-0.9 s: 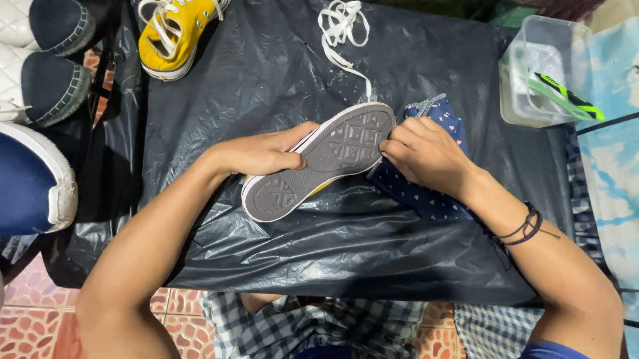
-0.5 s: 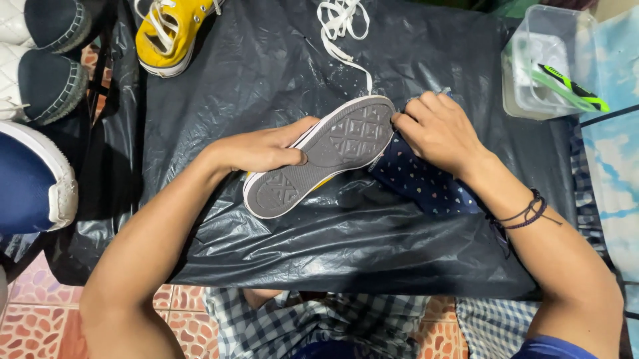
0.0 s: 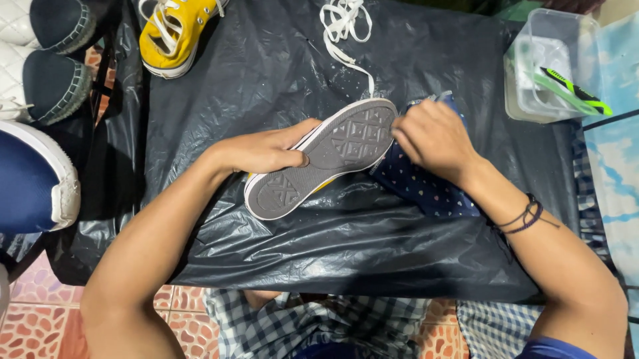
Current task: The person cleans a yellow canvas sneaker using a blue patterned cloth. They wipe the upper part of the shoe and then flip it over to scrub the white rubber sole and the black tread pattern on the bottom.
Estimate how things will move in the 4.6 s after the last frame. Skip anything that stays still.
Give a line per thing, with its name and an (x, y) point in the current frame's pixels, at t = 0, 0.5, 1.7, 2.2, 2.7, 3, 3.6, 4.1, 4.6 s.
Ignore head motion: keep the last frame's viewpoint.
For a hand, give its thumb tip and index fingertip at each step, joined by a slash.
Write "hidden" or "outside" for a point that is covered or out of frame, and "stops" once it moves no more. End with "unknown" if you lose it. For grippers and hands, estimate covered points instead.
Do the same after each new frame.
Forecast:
yellow canvas sneaker: (319, 159) (320, 157) (315, 122) (277, 66) (253, 42) (258, 49) (255, 46) (251, 41) (241, 43)
blue patterned cloth: (424, 174) (424, 174) (435, 148) (431, 155) (399, 136) (389, 130) (342, 120) (326, 181) (333, 164)
white shoelace: (345, 28) (345, 28) (345, 28) (345, 28) (345, 28) (345, 28) (345, 28) (321, 56) (308, 84)
left hand: (307, 160)/(324, 145) (306, 160)/(330, 136) (308, 128)/(321, 92) (262, 80)/(258, 36) (242, 67)/(224, 19) (248, 69)/(230, 20) (242, 67)/(223, 18) (230, 58)/(222, 14) (221, 55)/(213, 10)
right hand: (392, 130)/(399, 126) (380, 132)/(383, 128) (424, 85)/(456, 70) (426, 92)/(430, 82) (352, 96)/(383, 41) (391, 120)/(396, 81) (300, 127)/(308, 65) (302, 192)/(305, 171) (326, 183)/(290, 161)

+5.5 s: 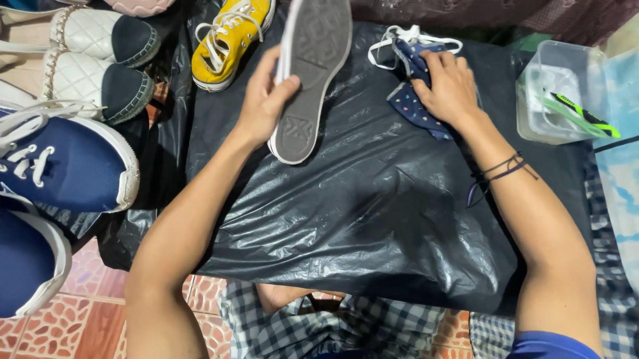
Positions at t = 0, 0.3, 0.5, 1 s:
yellow canvas sneaker: (310, 75) (337, 106) (342, 126) (351, 138)
blue patterned cloth: (424, 90) (461, 84) (463, 80) (456, 84)
white shoelace: (404, 44) (441, 39) stops
left hand: (294, 84)/(294, 50) (324, 122)/(335, 84) (332, 140)/(342, 103) (332, 162)/(355, 125)
right hand: (418, 79)/(424, 52) (444, 78)/(459, 45) (425, 108)/(437, 72) (429, 141)/(426, 122)

